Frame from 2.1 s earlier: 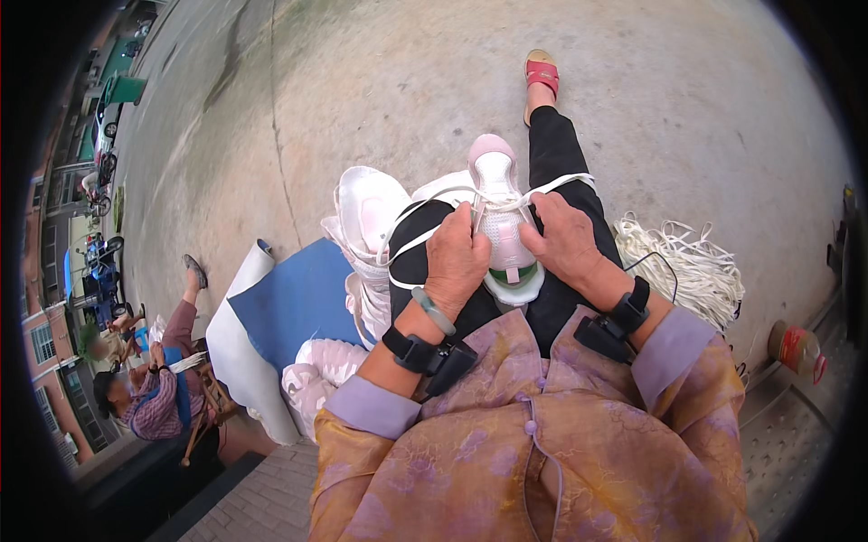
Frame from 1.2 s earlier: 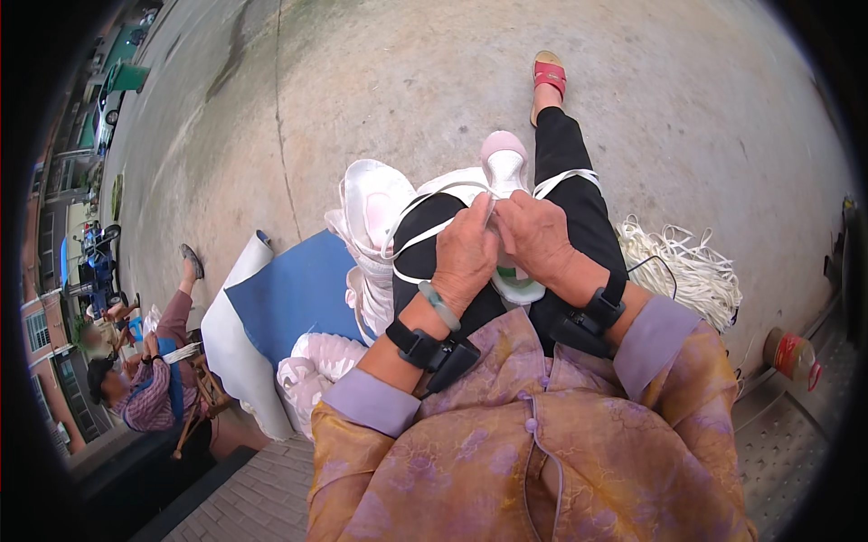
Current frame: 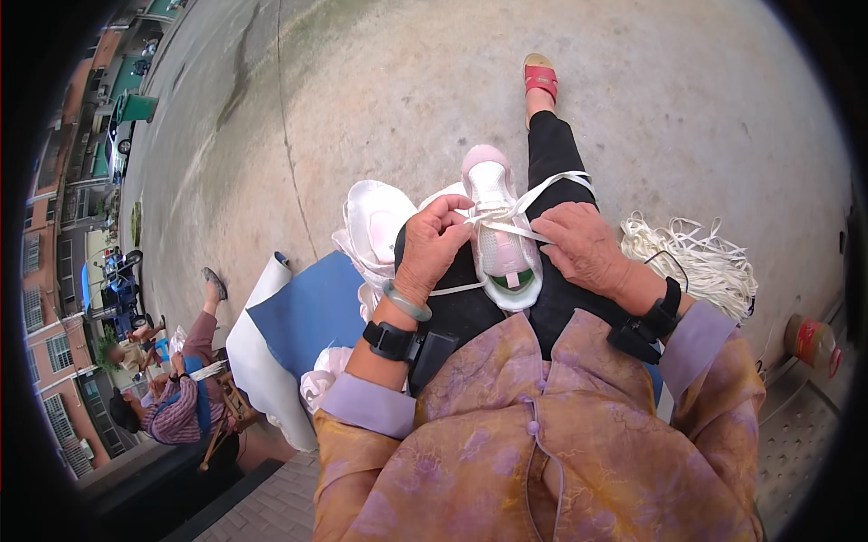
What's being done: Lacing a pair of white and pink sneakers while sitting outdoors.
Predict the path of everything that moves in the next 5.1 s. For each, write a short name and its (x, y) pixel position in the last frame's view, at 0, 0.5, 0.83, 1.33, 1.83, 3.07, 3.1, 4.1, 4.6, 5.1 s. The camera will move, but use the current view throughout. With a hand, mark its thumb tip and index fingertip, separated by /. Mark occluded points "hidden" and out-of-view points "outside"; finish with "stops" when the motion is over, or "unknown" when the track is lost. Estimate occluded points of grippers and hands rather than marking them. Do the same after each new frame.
left hand: (467, 224)/(467, 203) (479, 229)/(466, 230) (475, 225)/(459, 232) (484, 235)/(472, 230) (495, 238)/(480, 224) (475, 233)/(463, 222) (473, 235)/(461, 223) (505, 222)/(502, 215) (500, 224)/(497, 222) (331, 322)/(330, 321)
right hand: (550, 246)/(540, 227) (527, 245)/(529, 235) (528, 244)/(533, 238) (555, 259)/(557, 257) (588, 270)/(593, 267) (553, 265)/(558, 231) (539, 259)/(543, 219) (520, 230)/(519, 217) (522, 241)/(523, 235) (527, 240)/(527, 230)

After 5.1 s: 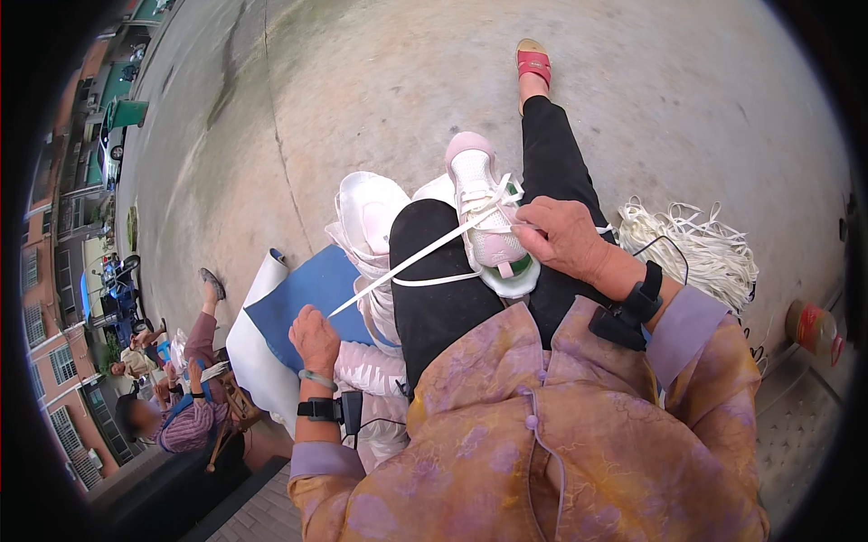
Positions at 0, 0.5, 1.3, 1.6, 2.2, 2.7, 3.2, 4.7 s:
left hand: (328, 319)/(326, 318) (448, 237)/(445, 224) (471, 230)/(461, 230) (471, 231)/(463, 232) (417, 283)/(410, 289) (401, 321)/(395, 327) (334, 353)/(331, 360) (296, 313)/(294, 308)
right hand: (522, 229)/(522, 219) (500, 205)/(493, 196) (503, 203)/(513, 205) (504, 190)/(521, 192) (493, 195)/(512, 205) (500, 206)/(514, 204) (499, 191)/(507, 195) (570, 226)/(573, 215)

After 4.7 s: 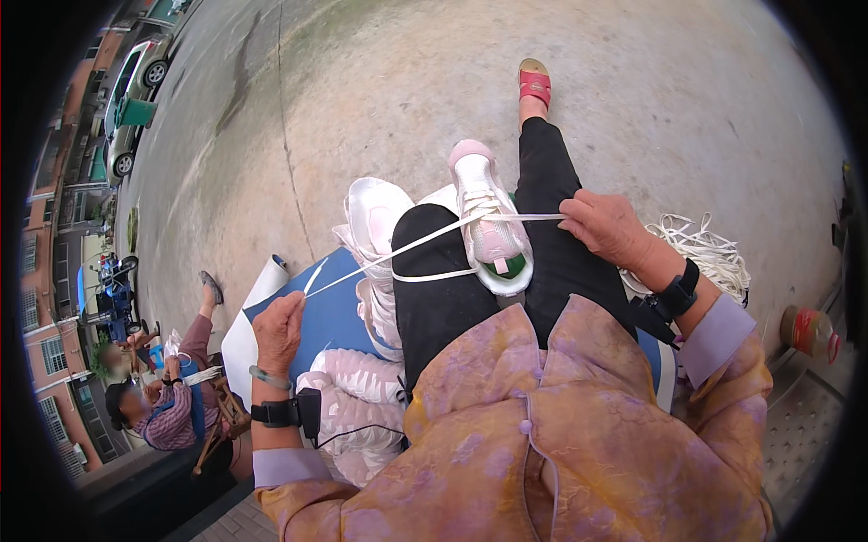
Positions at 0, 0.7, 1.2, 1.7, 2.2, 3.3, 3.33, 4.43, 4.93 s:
left hand: (299, 303)/(298, 297) (241, 318)/(246, 328) (460, 242)/(463, 257) (455, 214)/(457, 221) (454, 217)/(454, 219) (455, 217)/(447, 206) (455, 218)/(449, 207) (482, 245)/(465, 218) (474, 240)/(468, 217)
right hand: (567, 224)/(569, 214) (738, 174)/(738, 179) (521, 228)/(523, 243) (521, 200)/(520, 205) (520, 201)/(518, 204) (515, 210)/(523, 205) (515, 210)/(523, 205) (480, 227)/(484, 227) (476, 226)/(479, 224)

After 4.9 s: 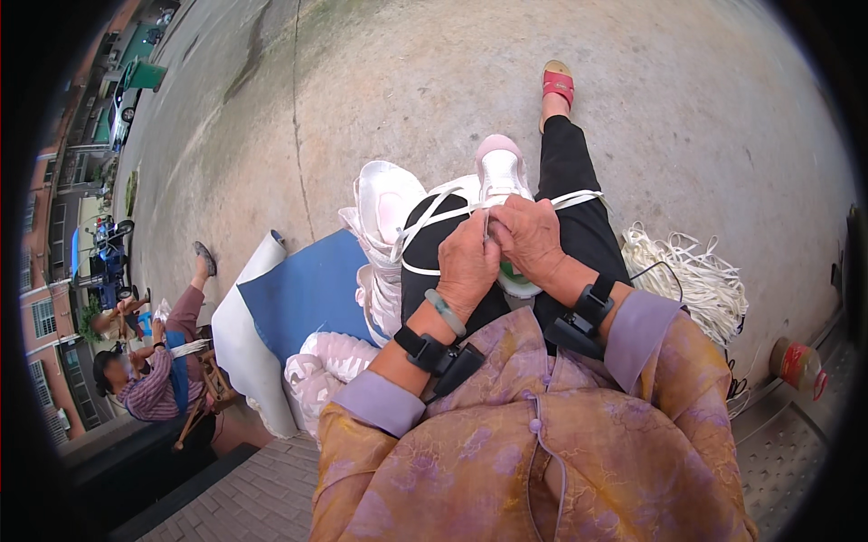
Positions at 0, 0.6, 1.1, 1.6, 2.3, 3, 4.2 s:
white shoelace: (492, 202) (488, 196) (510, 207) stops
left hand: (490, 239)/(486, 214) (486, 219)/(484, 209) (485, 221)/(485, 208) (476, 205)/(469, 196) (473, 191)/(482, 175) (457, 195)/(462, 186) (488, 225)/(478, 202)
right hand: (494, 225)/(497, 223) (497, 210)/(499, 205) (560, 227)/(560, 224) (650, 271)/(652, 264) (544, 228)/(541, 209) (653, 258)/(654, 255) (695, 321)/(701, 310)

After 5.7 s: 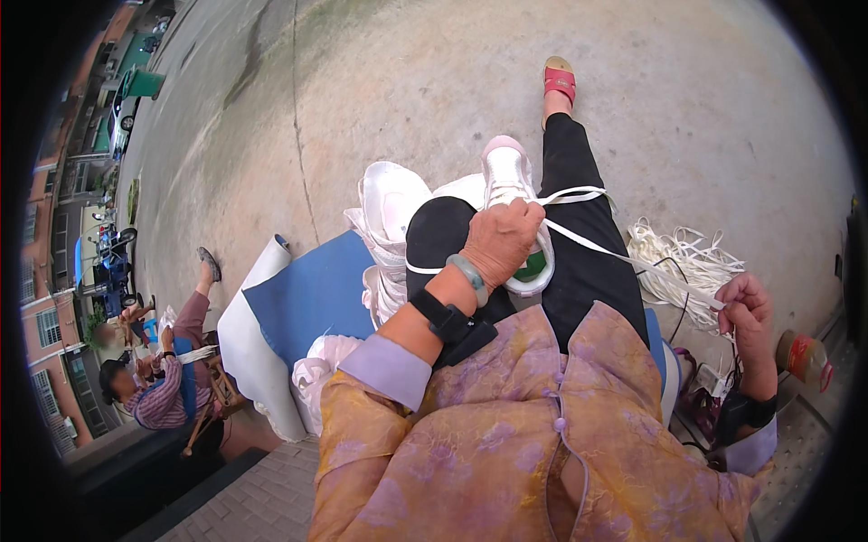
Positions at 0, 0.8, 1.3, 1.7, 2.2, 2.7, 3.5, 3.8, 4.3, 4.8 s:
white shoelace: (540, 210) (537, 220) (520, 199) (508, 205) (516, 195) (506, 208) (503, 212) (502, 207) (507, 204) (503, 215)
left hand: (527, 221)/(531, 215) (532, 224)/(509, 235) (499, 278)/(486, 277) (403, 232)/(400, 244) (566, 297)/(552, 295) (578, 321)/(569, 313) (540, 352)/(535, 341) (537, 360)/(532, 348) (538, 344)/(536, 338) (532, 401)/(547, 390)
right hand: (727, 308)/(726, 299) (678, 291)/(669, 268) (544, 274)/(535, 273) (593, 265)/(597, 272) (578, 225)/(583, 223) (507, 221)/(510, 243) (511, 214)/(510, 225) (508, 213)/(506, 224) (528, 206)/(532, 203) (517, 215)/(520, 228)

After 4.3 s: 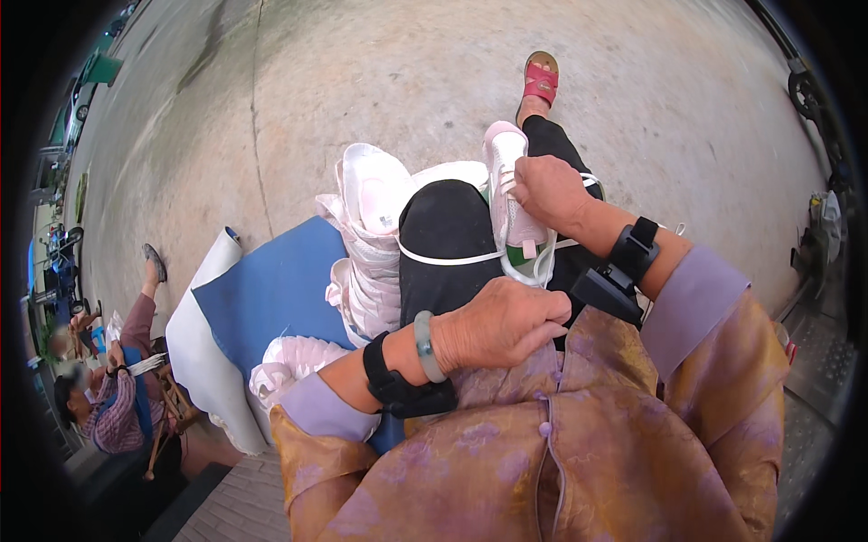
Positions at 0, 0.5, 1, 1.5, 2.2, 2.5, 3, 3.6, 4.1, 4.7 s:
white shoelace: (511, 188) (522, 197) (554, 191) (509, 192) (513, 191) (510, 189) stops
left hand: (555, 330)/(553, 323) (573, 386)/(586, 373) (483, 283)/(495, 262) (413, 229)/(414, 209) (524, 248)/(527, 238) (487, 219)/(493, 211) (476, 213)/(481, 208) (489, 215)/(490, 208) (493, 206)/(494, 201) (501, 210)/(501, 203)
right hand: (523, 192)/(526, 189) (523, 199)/(523, 213) (656, 277)/(647, 284) (570, 229)/(567, 232) (555, 229)/(553, 224) (556, 225)/(551, 225) (554, 221)/(554, 218) (531, 227)/(525, 204) (533, 224)/(528, 208) (523, 220)/(523, 199)

